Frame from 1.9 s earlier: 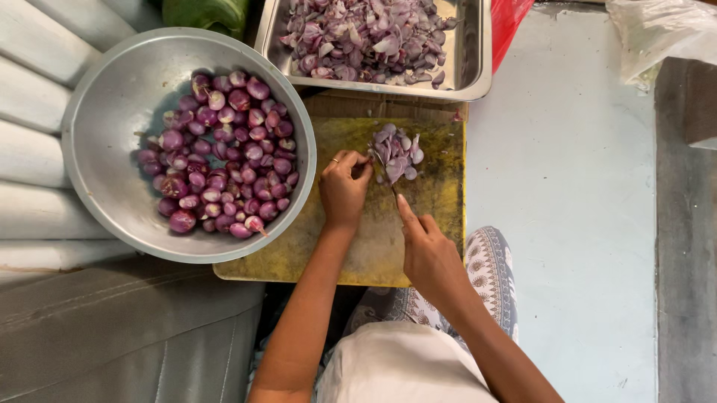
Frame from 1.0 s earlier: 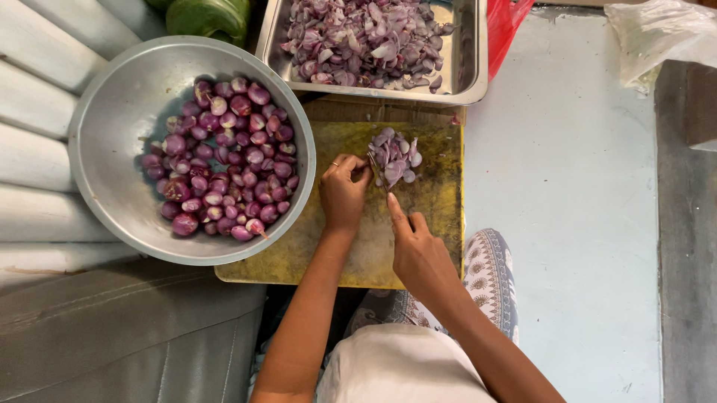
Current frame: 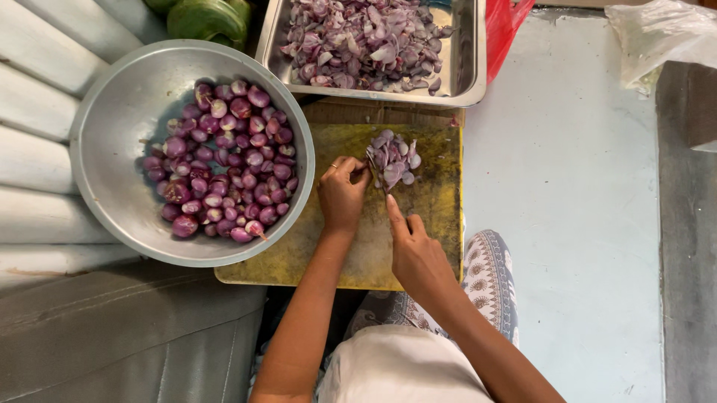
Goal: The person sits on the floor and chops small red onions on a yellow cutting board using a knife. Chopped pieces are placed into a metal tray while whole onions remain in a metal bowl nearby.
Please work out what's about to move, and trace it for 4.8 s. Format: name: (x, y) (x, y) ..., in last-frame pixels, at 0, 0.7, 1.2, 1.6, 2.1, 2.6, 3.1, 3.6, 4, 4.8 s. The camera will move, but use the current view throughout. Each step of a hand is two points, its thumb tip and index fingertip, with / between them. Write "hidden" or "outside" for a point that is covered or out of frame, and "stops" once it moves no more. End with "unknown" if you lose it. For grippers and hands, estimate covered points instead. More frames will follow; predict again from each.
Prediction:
small kitchen knife: (383, 188) (384, 187) (384, 191) (383, 187) (394, 189) (357, 183) (325, 152) (369, 169) (378, 189) (380, 202)
small peeled red onion: hidden hidden hidden hidden hidden hidden hidden (278, 140) (367, 204) (359, 175)
left hand: (366, 168)/(358, 170) (367, 168)/(358, 169) (366, 168)/(359, 169) (365, 168)/(358, 168) (360, 169)/(359, 163) (318, 196)/(315, 176) (278, 140)/(280, 137) (283, 145)/(270, 126) (368, 210)/(358, 190) (353, 185)/(353, 174)
right hand: (399, 238)/(392, 195) (397, 233)/(393, 196) (404, 244)/(398, 204) (398, 230)/(393, 195) (411, 235)/(406, 198) (379, 231)/(370, 190) (338, 189)/(341, 147) (378, 211)/(381, 171) (390, 228)/(386, 194) (394, 256)/(391, 217)

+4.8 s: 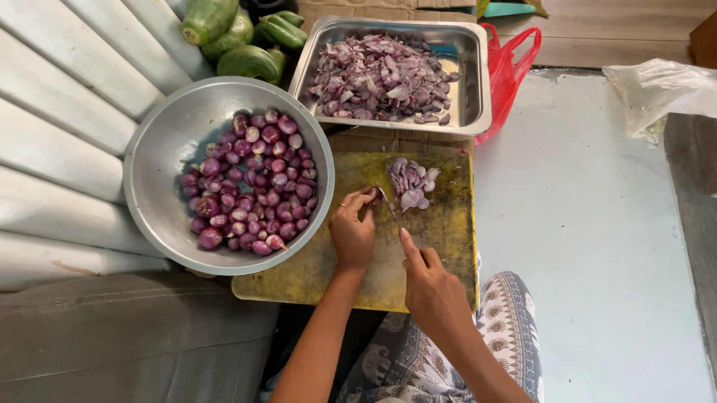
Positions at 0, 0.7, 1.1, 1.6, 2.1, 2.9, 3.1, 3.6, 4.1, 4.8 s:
small kitchen knife: (394, 216) (393, 220) (392, 216) (396, 222) (387, 202) (395, 216) (392, 214) (396, 226) (386, 209) (387, 214)
right hand: (409, 267)/(405, 229) (406, 264)/(402, 229) (406, 266)/(403, 228) (415, 266)/(411, 234) (397, 244)/(394, 208) (409, 258)/(405, 223) (405, 257)/(401, 223) (413, 269)/(408, 237) (400, 245)/(395, 213) (402, 262)/(397, 223)

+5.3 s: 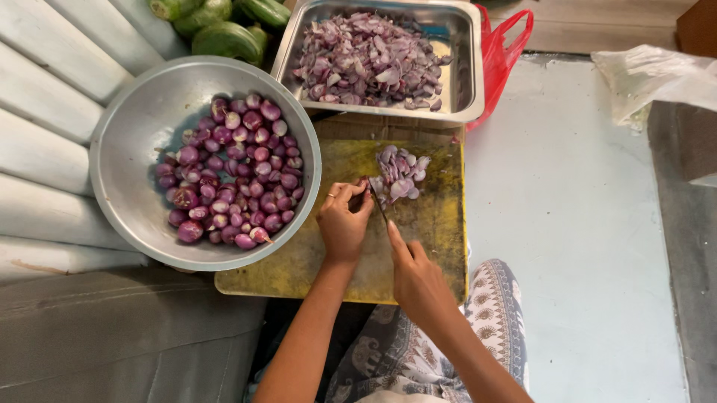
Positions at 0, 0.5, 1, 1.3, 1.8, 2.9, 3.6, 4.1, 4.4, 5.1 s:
small kitchen knife: (383, 212) (383, 205) (393, 212) (386, 200) (381, 200) (377, 189) (391, 206) stops
small peeled red onion: (366, 186) (366, 182) (365, 182) (365, 181) (366, 184) (364, 183) (375, 184) (375, 185) (379, 195) (380, 204)
left hand: (368, 192)/(361, 187) (368, 193)/(360, 188) (369, 192)/(360, 191) (368, 193)/(360, 189) (368, 190)/(361, 190) (368, 193)/(358, 189) (379, 195)/(371, 186) (378, 190)/(371, 182) (381, 199)/(372, 191) (384, 209)/(373, 201)
right hand: (398, 259)/(392, 221) (397, 248)/(391, 213) (410, 258)/(404, 223) (402, 244)/(396, 208) (397, 249)/(387, 207) (393, 227)/(385, 195) (405, 243)/(398, 210) (409, 252)/(403, 217) (403, 244)/(399, 209) (406, 253)/(401, 215)

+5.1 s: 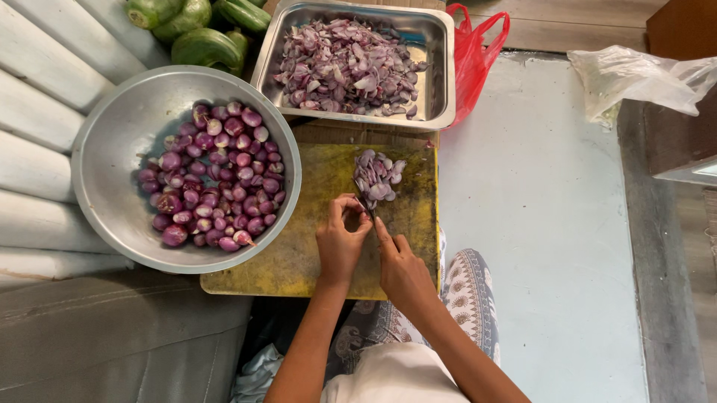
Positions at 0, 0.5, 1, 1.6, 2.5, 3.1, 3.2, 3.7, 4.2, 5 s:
small kitchen knife: (371, 212) (382, 200) (363, 205) (365, 205) (359, 207) (365, 209) (362, 206) (355, 192) (355, 206) (358, 208)
small peeled red onion: (361, 208) (344, 193) (342, 180) (343, 180) (340, 181) stops
left hand: (364, 213)/(354, 205) (346, 198)/(340, 182) (340, 190)/(340, 181) (341, 192)/(342, 186) (337, 194)/(340, 186) stops
right hand: (385, 255)/(381, 219) (394, 243)/(391, 209) (377, 250)/(372, 213) (379, 248)/(374, 213) (377, 258)/(370, 219) (380, 255)/(376, 219) (375, 252)/(372, 218) (373, 243)/(365, 202) (378, 262)/(367, 220) (373, 254)/(369, 219)

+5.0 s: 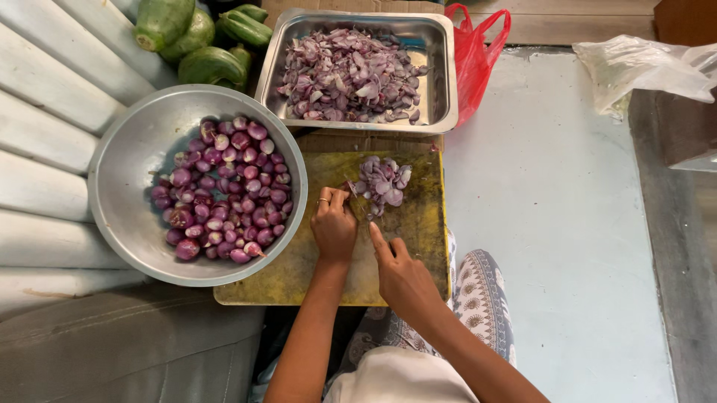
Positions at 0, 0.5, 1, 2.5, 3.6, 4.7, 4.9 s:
small kitchen knife: (364, 214) (360, 195) (367, 214) (357, 197) (367, 214) stops
right hand: (381, 258)/(375, 224) (383, 245)/(370, 205) (394, 270)/(380, 227) (381, 249)/(368, 208) (394, 270)/(379, 228) (383, 257)/(378, 222) (380, 256)/(374, 223)

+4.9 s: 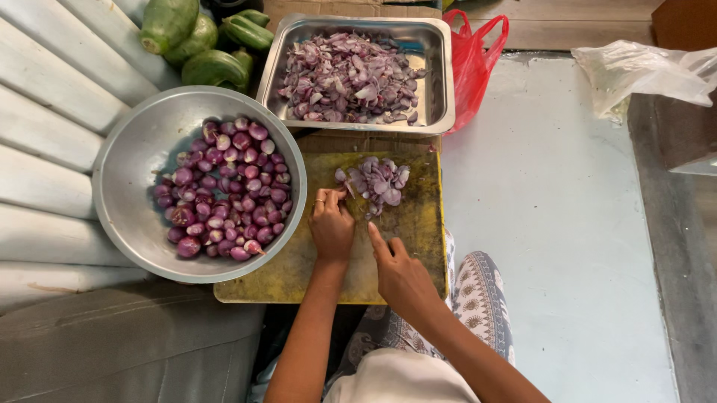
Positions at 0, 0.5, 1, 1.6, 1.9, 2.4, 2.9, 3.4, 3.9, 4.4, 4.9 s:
small kitchen knife: (363, 213) (355, 200) (363, 210) (360, 216) (358, 211) (364, 214) (362, 214) (369, 222) (366, 216) (357, 206) (371, 219)
right hand: (379, 257)/(373, 223) (382, 254)/(367, 211) (378, 246)/(372, 216) (386, 271)/(371, 229) (382, 262)/(368, 220) (381, 251)/(375, 221) (380, 257)/(372, 223) (388, 259)/(380, 231) (384, 253)/(375, 222) (375, 242)/(366, 210) (390, 256)/(382, 226)

